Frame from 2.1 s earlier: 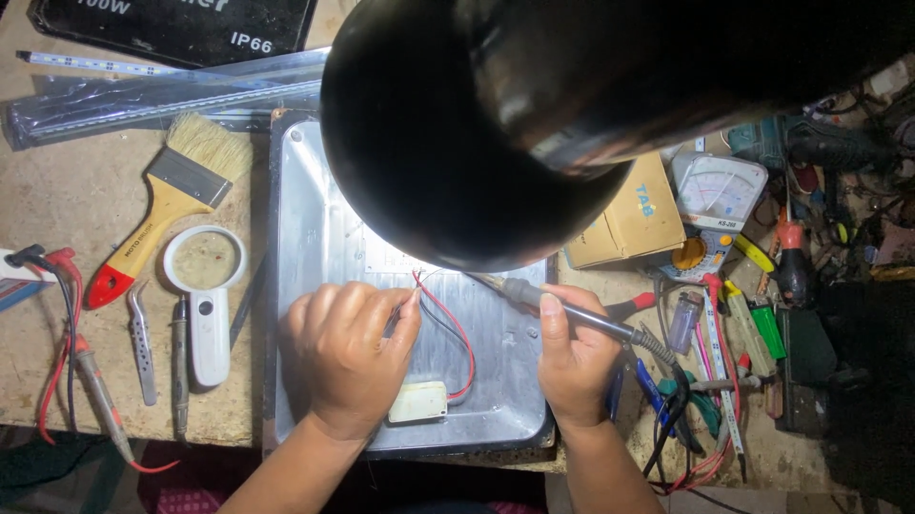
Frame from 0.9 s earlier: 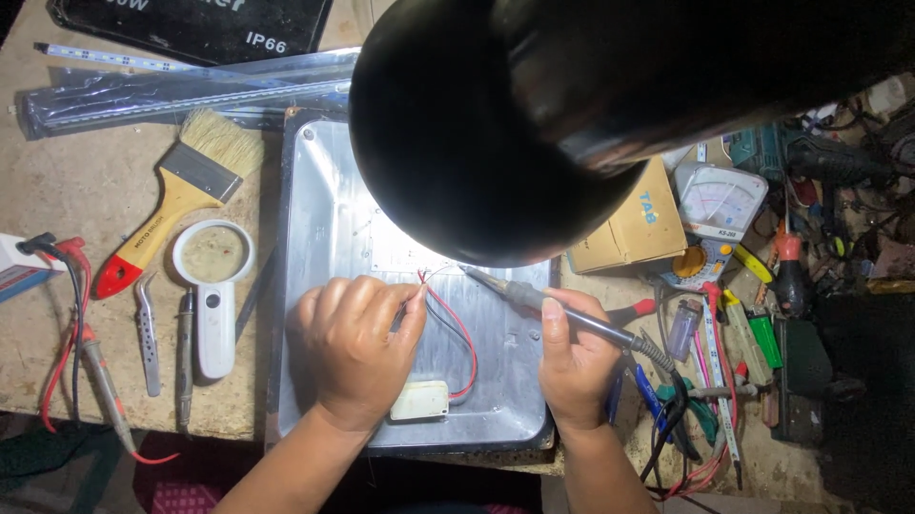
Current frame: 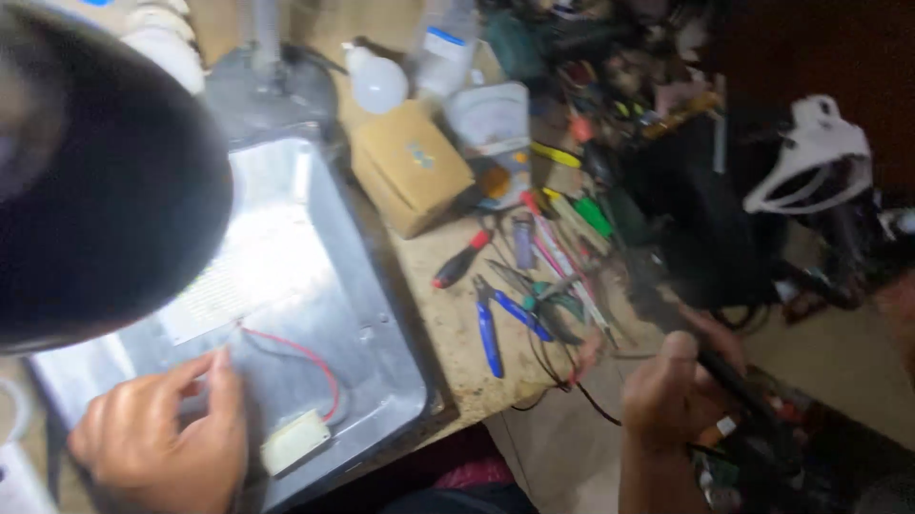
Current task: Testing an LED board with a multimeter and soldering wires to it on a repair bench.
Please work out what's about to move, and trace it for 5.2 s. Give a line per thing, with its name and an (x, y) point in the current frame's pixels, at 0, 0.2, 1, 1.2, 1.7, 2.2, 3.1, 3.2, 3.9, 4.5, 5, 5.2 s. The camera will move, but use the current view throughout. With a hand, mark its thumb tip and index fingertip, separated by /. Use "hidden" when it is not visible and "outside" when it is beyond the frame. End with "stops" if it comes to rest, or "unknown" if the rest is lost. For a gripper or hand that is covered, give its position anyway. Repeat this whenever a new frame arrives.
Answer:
black soldering iron: (693, 343) (801, 397) (724, 368) (702, 341) (406, 344) (379, 361) (374, 362) stops
thin solder wire: (256, 358) (273, 376) (258, 364) (253, 360) (240, 350) (245, 336) stops
left hand: (205, 351)/(212, 361) (271, 386)/(264, 402) (334, 463)/(329, 470) (316, 458)/(309, 464) (222, 377)/(226, 395) (227, 357)/(235, 369) (234, 353)/(235, 369) (233, 353)/(236, 370) (233, 353)/(237, 368) (240, 347)/(244, 362) (227, 351)/(229, 364) (234, 350)/(237, 364)
right hand: (694, 336)/(664, 326) (801, 403)/(797, 390) (697, 351)/(700, 334) (696, 355)/(708, 328) (398, 356)/(399, 328) (371, 364)/(367, 349) (366, 364)/(359, 352) stops

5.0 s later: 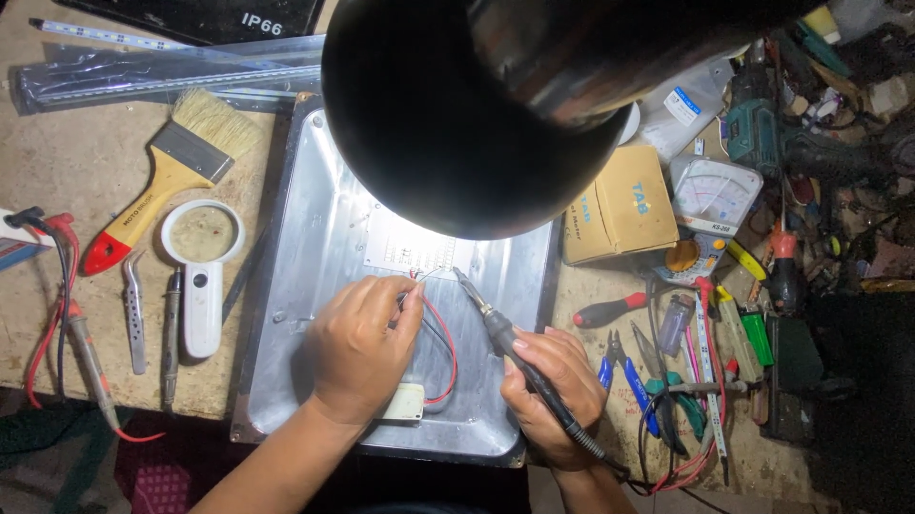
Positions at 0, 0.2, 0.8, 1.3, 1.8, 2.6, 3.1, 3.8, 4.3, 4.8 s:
black soldering iron: (519, 361) (519, 360) (518, 360) (518, 361) (519, 360) (517, 359) (518, 360) (658, 430) outside outside
right hand: (511, 361)/(517, 347) (510, 360)/(514, 347) (509, 360)/(514, 346) (508, 360)/(513, 347) (511, 362)/(516, 347) (508, 360)/(513, 346) (510, 361)/(515, 346) (652, 450)/(667, 424) outside outside

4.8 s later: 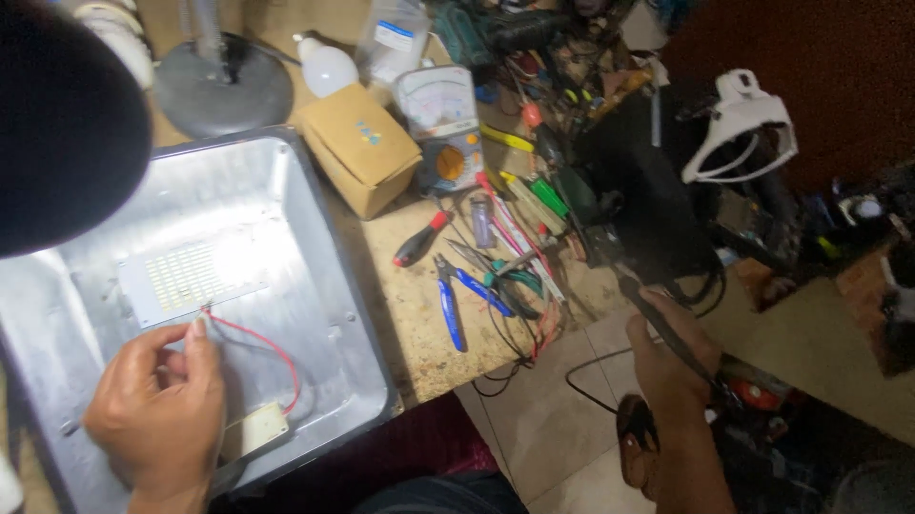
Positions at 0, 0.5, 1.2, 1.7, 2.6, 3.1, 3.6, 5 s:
black soldering iron: (658, 320) (601, 286) (348, 285) (347, 286) (340, 286) stops
left hand: (187, 326)/(188, 336) (178, 339)/(184, 330) (177, 304)/(183, 297) (192, 304)/(205, 307) (195, 300)/(203, 301) (193, 302)/(200, 302) (201, 302)/(212, 305) (172, 306)/(179, 302)
right hand: (642, 310)/(644, 296) (595, 304)/(607, 287) (332, 291)/(338, 277) (328, 294)/(333, 280) stops

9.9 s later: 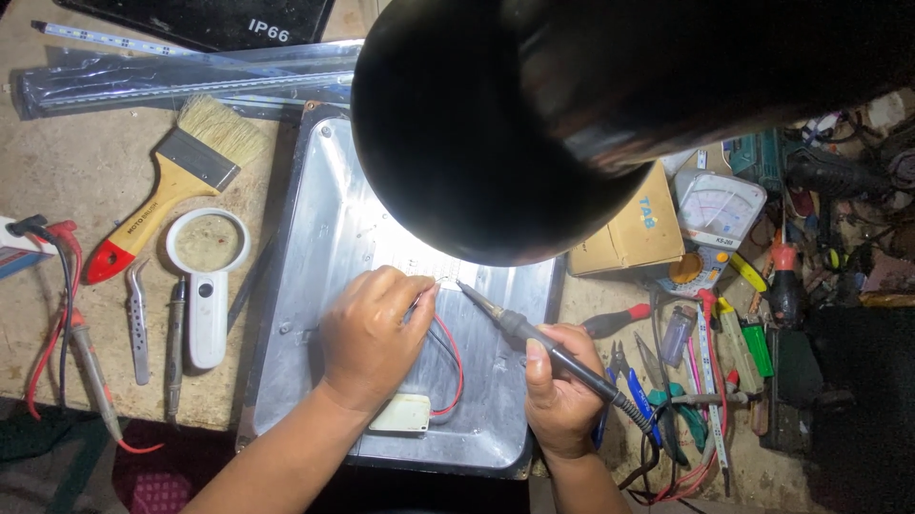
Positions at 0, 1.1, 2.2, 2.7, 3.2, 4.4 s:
black soldering iron: (546, 343) (549, 344) (548, 346) (752, 457) outside (545, 359)
thin solder wire: (440, 283) (444, 285) (436, 278) hidden hidden (422, 290)
left hand: (427, 281)/(429, 286) (432, 285)/(431, 288) (418, 280)/(428, 280) (428, 285)/(431, 288) (393, 270)/(392, 258) (402, 312)/(384, 313)
right hand: (531, 347)/(536, 335) (537, 348)/(542, 336) (534, 351)/(540, 336) (741, 448)/(743, 442) outside (518, 359)/(530, 336)

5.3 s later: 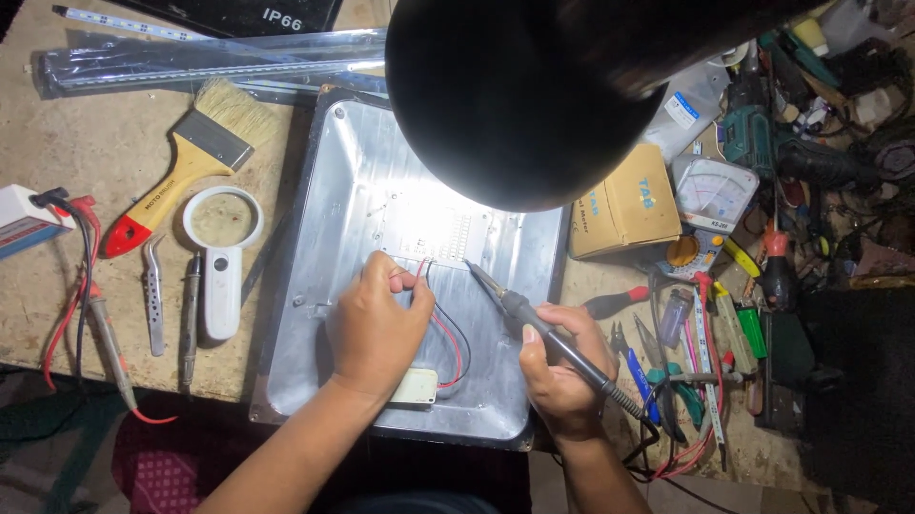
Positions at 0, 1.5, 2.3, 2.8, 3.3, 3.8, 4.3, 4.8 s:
black soldering iron: (543, 331) (729, 434) (820, 501) (573, 301) (577, 298) (565, 299) stops
thin solder wire: (427, 268) hidden hidden hidden hidden (453, 258) stops
left hand: (410, 284)/(396, 292) (420, 280)/(402, 289) (425, 282)/(395, 290) (394, 272)/(389, 270) (418, 268)/(420, 272) (440, 266)/(439, 268) stops
right hand: (532, 331)/(540, 315) (717, 429)/(734, 421) (799, 474)/(806, 454) (555, 298)/(554, 287) (567, 288)/(561, 283) (553, 288)/(549, 287) stops

